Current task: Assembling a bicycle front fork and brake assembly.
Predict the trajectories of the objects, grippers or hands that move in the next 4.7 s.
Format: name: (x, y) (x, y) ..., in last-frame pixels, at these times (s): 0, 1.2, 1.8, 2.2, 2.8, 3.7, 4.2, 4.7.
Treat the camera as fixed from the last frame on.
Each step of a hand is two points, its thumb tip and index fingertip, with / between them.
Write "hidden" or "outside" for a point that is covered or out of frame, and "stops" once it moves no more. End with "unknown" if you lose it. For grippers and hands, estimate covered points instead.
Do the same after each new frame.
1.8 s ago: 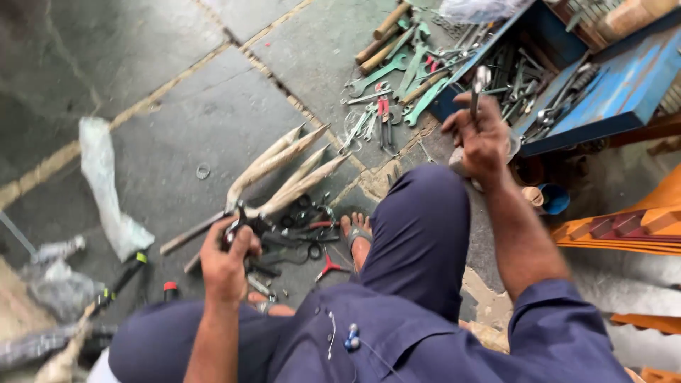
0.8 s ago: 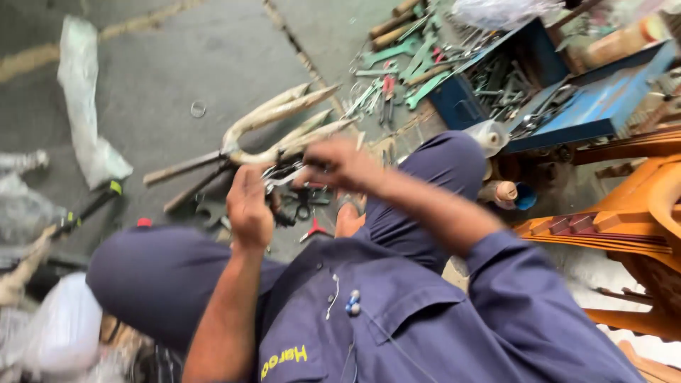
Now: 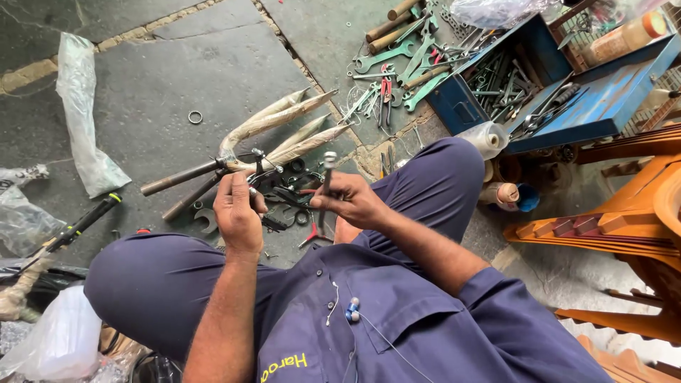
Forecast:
silver ring spanner: (325, 194) (342, 154) (335, 170) (315, 179) (313, 174) (325, 169) (319, 176) (336, 166)
black brake caliper: (253, 181) (287, 198) (290, 203) (273, 198) (284, 205) (280, 201) (273, 210) (282, 205)
left hand: (239, 175)/(256, 173) (279, 180)/(290, 186) (279, 183)/(286, 184) (272, 185)/(271, 177) (275, 189)/(271, 177) (281, 190)/(274, 179) (264, 194)/(258, 185) (277, 195)/(270, 181)
right hand: (316, 202)/(315, 198) (304, 208)/(324, 186) (308, 208)/(325, 174) (299, 199)/(318, 163) (308, 202)/(307, 178) (309, 208)/(323, 170) (297, 211)/(314, 179) (310, 211)/(328, 182)

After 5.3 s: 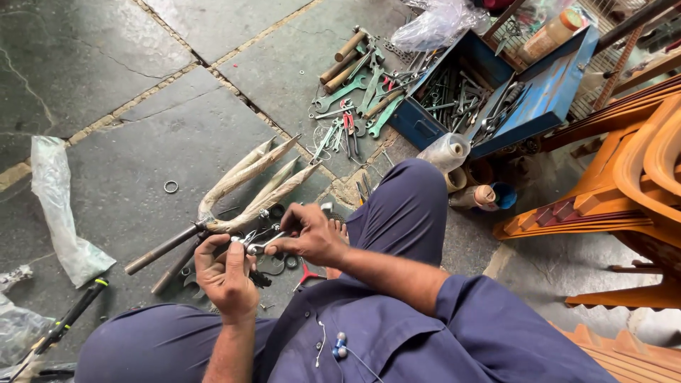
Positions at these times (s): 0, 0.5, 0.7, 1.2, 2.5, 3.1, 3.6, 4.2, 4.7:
silver ring spanner: (287, 229) (295, 206) (295, 207) (306, 241) (296, 207) (270, 231) (289, 204) (298, 221) (301, 219)
black brake caliper: (247, 260) (253, 252) (252, 252) (240, 246) (241, 240) (232, 241) (257, 240) (276, 253) (273, 252)
left hand: (235, 245)/(227, 237) (255, 241)/(248, 231) (250, 242)/(244, 232) (230, 240)/(221, 229) (186, 253)/(202, 231) (199, 268)/(229, 209) (270, 255)/(257, 223) (300, 263)/(277, 236) (298, 261)/(266, 233)
right hand: (270, 256)/(285, 234) (279, 252)/(292, 218) (281, 252)/(292, 219) (283, 256)/(299, 228) (282, 232)/(271, 214) (262, 239)/(259, 235) (272, 211)/(266, 210) (276, 225)/(289, 217) (282, 226)/(287, 218)

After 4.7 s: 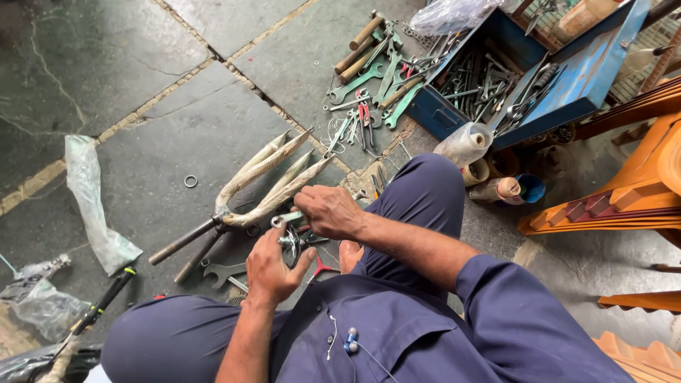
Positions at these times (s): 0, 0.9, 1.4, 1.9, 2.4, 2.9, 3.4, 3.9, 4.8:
silver ring spanner: (317, 209) (303, 199) (312, 196) (314, 230) (334, 223) (329, 227) (329, 221) (323, 235) (327, 224)
black brake caliper: (289, 240) (266, 239) (267, 227) (273, 240) (290, 247) (288, 243) (298, 252) (293, 258) (293, 235)
left hand: (314, 250)/(283, 222) (220, 251)/(235, 208) (288, 234)/(260, 205) (282, 250)/(252, 209) (293, 261)/(282, 222) (299, 253)/(285, 217) (304, 269)/(300, 230) (312, 262)/(300, 225) (310, 256)/(285, 212)
right hand: (299, 215)/(304, 208) (295, 215)/(285, 212) (284, 212)/(282, 202) (289, 238)/(295, 239) (309, 243)/(314, 238) (301, 244)/(303, 234) (311, 256)/(322, 237) (305, 251)/(295, 241) (309, 234)/(296, 225)

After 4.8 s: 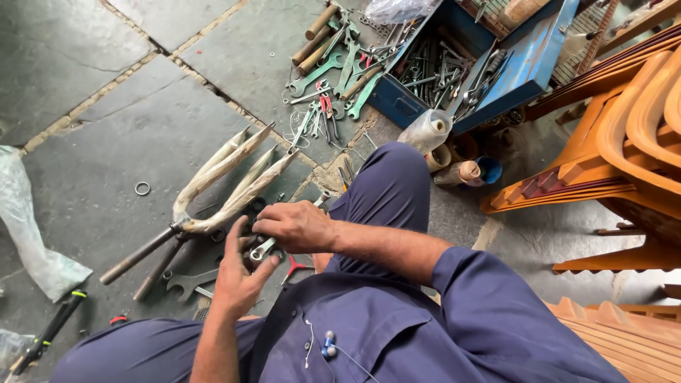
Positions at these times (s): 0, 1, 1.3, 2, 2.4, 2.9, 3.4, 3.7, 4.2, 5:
silver ring spanner: (291, 224) (286, 207) (261, 214) (278, 229) (267, 191) (268, 190) (274, 221) (282, 235) (282, 218) (298, 212)
black brake caliper: (255, 240) (227, 237) (233, 243) (221, 238) (219, 237) (216, 238) (218, 237) (219, 235) (223, 231) (239, 242)
left hand: (277, 260)/(245, 218) (214, 233)/(223, 218) (227, 236)/(228, 222) (230, 235)/(229, 224) (231, 234)/(230, 225) (229, 234)/(228, 223) (228, 235)/(229, 224) (229, 233)/(229, 223) (230, 231)/(235, 224) (242, 234)/(246, 230)
right hand: (273, 237)/(257, 230) (261, 212)/(258, 211) (256, 239)/(249, 232) (245, 249)/(254, 243) (247, 243)/(257, 234) (243, 244)/(256, 233) (244, 244)/(252, 239) (241, 247)/(251, 247) (248, 247)/(258, 236) (256, 252)/(272, 241)

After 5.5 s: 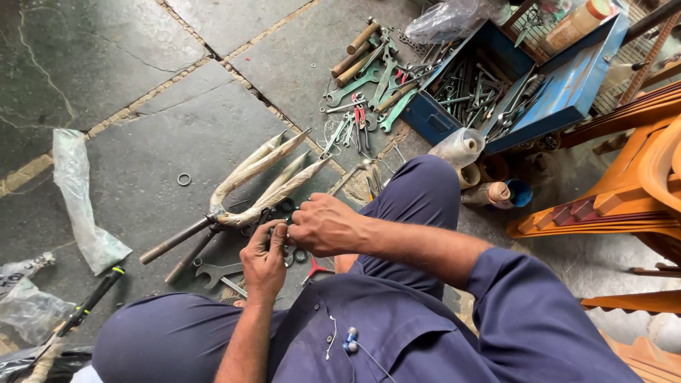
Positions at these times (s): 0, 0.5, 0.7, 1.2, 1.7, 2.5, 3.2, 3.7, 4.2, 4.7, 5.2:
silver ring spanner: (328, 200) (329, 211) (333, 216) (298, 229) (297, 251) (300, 226) (326, 230) (325, 232) (313, 233) (313, 224) (309, 227)
black brake caliper: (277, 234) (274, 236) (280, 234) (256, 234) (263, 238) (260, 225) (286, 247) (284, 245) (273, 239) (270, 231) (267, 235)
left hand: (282, 226)/(285, 223) (275, 225)/(283, 229) (279, 224)/(285, 230) (207, 226)/(236, 221) (237, 223)/(265, 224) (289, 239)/(267, 230) (305, 262)/(292, 244) (301, 255)/(289, 241) (292, 254)/(283, 238) (283, 252)/(279, 217) (257, 228)/(276, 229)
right hand: (295, 243)/(308, 234) (288, 249)/(308, 241) (292, 249)/(310, 242) (284, 244)/(284, 237) (276, 262)/(283, 248) (280, 236)/(286, 239) (298, 251)/(295, 244) (302, 250)/(292, 244) (278, 251)/(270, 226) (279, 243)/(268, 227) (273, 244)/(270, 232)

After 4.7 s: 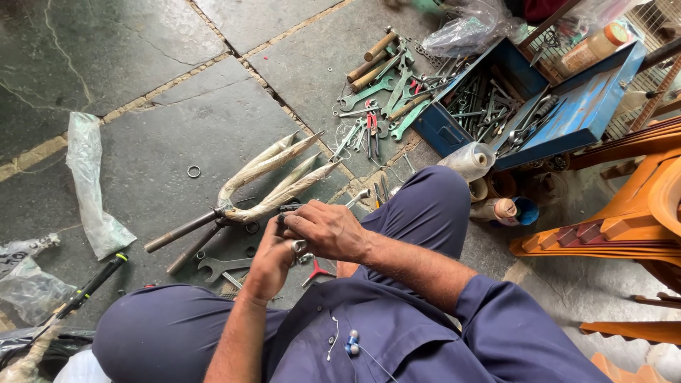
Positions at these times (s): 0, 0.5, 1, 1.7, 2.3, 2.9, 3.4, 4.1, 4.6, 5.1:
silver ring spanner: (330, 220) (326, 223) (339, 212) (317, 213) (312, 209) (311, 190) (308, 182) (321, 187) (326, 191) (325, 208)
black brake caliper: (287, 223) (284, 227) (282, 232) (267, 221) (268, 220) (270, 216) (275, 221) (264, 219) stops
left hand: (297, 245)/(295, 211) (274, 220)/(291, 223) (257, 218)/(273, 216) (262, 215)/(272, 214) (267, 216)/(274, 217) (271, 215)/(278, 217) (281, 219)/(287, 219) (280, 219)/(284, 219) (281, 221)/(285, 221) (275, 219)/(277, 217)
right hand: (295, 236)/(287, 219) (290, 236)/(289, 223) (301, 224)/(312, 225) (284, 229)/(296, 223) (282, 230)/(291, 223) (284, 232)/(298, 218) (290, 230)/(293, 220) (293, 237)/(304, 228) (299, 233)/(305, 229) (288, 234)/(295, 229)

